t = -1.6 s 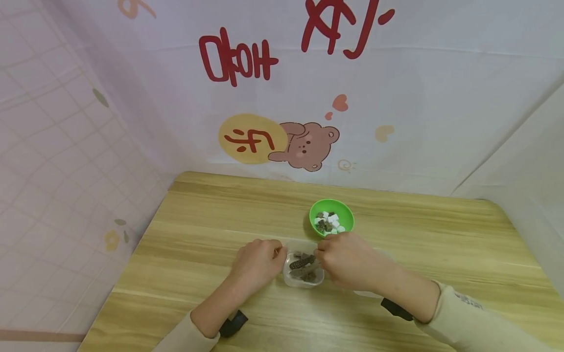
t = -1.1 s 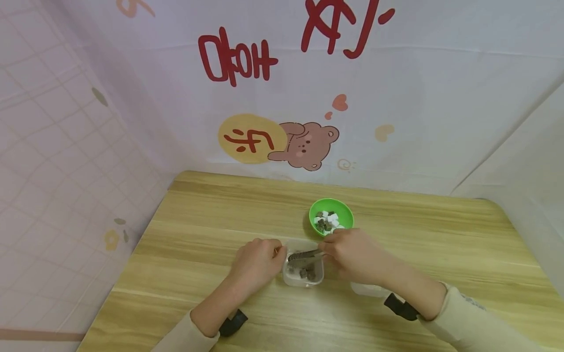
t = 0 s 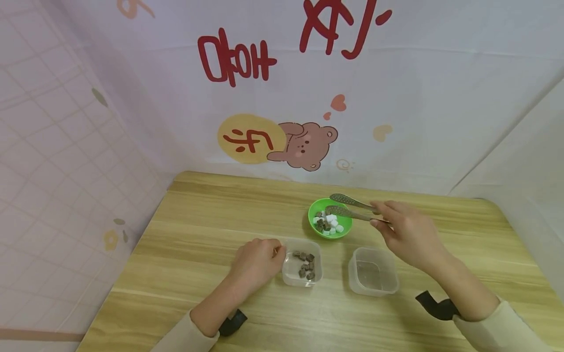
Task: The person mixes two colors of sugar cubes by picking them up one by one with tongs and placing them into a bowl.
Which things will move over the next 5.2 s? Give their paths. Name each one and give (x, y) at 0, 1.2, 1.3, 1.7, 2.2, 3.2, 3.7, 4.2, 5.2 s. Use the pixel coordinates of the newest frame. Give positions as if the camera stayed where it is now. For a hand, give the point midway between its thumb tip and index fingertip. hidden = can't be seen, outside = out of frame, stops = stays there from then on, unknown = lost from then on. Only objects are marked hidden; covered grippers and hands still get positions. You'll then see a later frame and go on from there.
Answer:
metal tongs: (360, 210) (328, 256) (324, 257) (316, 261) (314, 259) (356, 219) (363, 216) (347, 224) (318, 256)
brown sugar cube: (297, 254) (297, 254) (297, 254) (297, 254) (297, 257) (332, 211) hidden hidden hidden
right hand: (374, 215) (336, 260) (334, 264) (330, 270) (331, 265) (369, 228) (372, 221) (361, 227) (340, 260)

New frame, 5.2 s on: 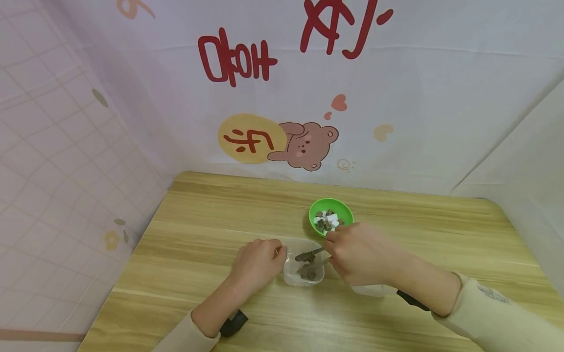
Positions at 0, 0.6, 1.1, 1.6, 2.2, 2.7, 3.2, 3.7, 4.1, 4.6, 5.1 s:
metal tongs: (319, 256) (309, 262) (314, 258) (311, 261) (313, 251) (314, 254) (316, 253) (334, 228) (362, 208) (358, 215) (336, 244)
brown sugar cube: hidden hidden hidden hidden hidden hidden (302, 259) (307, 231) (334, 207) hidden hidden
right hand: (341, 260) (335, 265) (341, 262) (338, 259) (339, 253) (343, 257) (339, 255) (350, 230) (374, 214) (372, 221) (351, 246)

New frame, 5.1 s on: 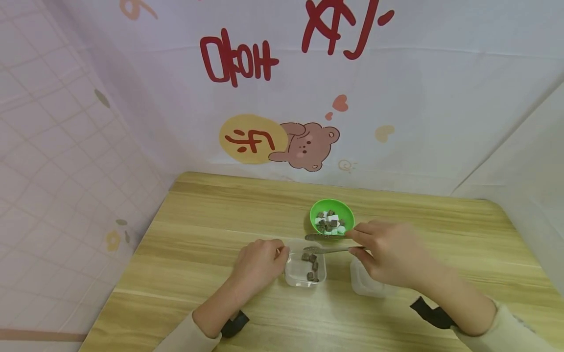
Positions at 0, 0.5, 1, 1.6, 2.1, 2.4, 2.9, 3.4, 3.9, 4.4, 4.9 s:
metal tongs: (337, 243) (324, 255) (316, 257) (318, 255) (340, 225) (357, 210) (352, 217) (332, 253) (317, 259) (315, 264) (332, 236)
brown sugar cube: (306, 257) (306, 257) (306, 257) (304, 256) (313, 221) (331, 207) hidden hidden hidden hidden hidden
brown sugar cube: (309, 277) (309, 277) (309, 277) (309, 277) (309, 277) (309, 277) (309, 277) (309, 277) (307, 274) (305, 271) (308, 241)
right hand: (352, 246) (345, 264) (343, 266) (339, 261) (354, 230) (371, 217) (366, 223) (349, 256) (346, 265) (343, 266) (349, 240)

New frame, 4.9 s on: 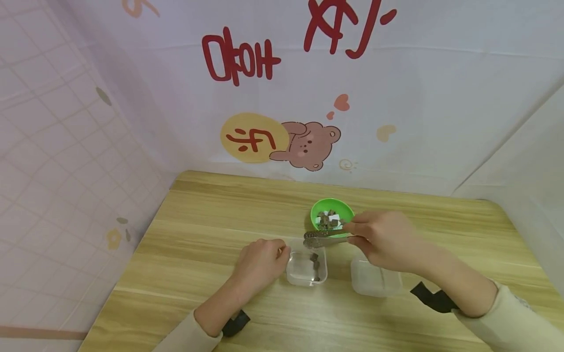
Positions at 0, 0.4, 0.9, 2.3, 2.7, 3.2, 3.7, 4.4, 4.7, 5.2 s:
metal tongs: (334, 236) (351, 209) (364, 206) (325, 260) (314, 263) (315, 262) (324, 258) (356, 213) (363, 212) (349, 228)
brown sugar cube: (309, 241) (325, 208) hidden hidden hidden hidden hidden hidden hidden hidden
brown sugar cube: (317, 279) (317, 279) (317, 279) (317, 279) (313, 274) (308, 269) (304, 265) (329, 209) hidden hidden
right hand: (350, 239) (368, 215) (377, 210) (351, 257) (334, 261) (338, 260) (341, 256) (371, 219) (374, 217) (365, 232)

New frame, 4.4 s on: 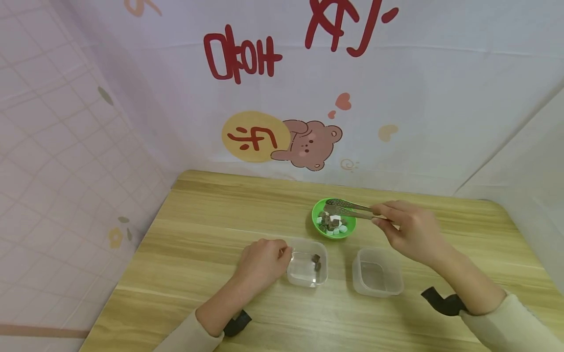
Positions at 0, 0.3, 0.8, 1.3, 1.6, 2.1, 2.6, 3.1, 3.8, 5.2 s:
metal tongs: (357, 211) (364, 211) (350, 226) (334, 252) (317, 256) (311, 261) (324, 258) (342, 236) (362, 213) (322, 244)
brown sugar cube: (317, 267) (317, 267) (317, 267) hidden hidden hidden (306, 263) (314, 240) hidden hidden
right hand: (372, 217) (376, 216) (366, 231) (353, 256) (343, 257) (337, 258) (339, 262) (356, 242) (374, 220) (340, 241)

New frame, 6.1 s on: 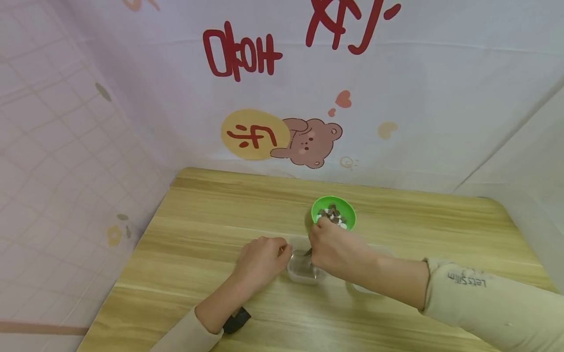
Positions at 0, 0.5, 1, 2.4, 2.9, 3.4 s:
metal tongs: (309, 252) (314, 255) (330, 227) (392, 207) (407, 217) (405, 232)
brown sugar cube: (310, 258) (307, 261) (305, 235) hidden hidden hidden
right hand: (332, 251) (336, 243) (345, 228) (401, 216) (415, 230) (414, 241)

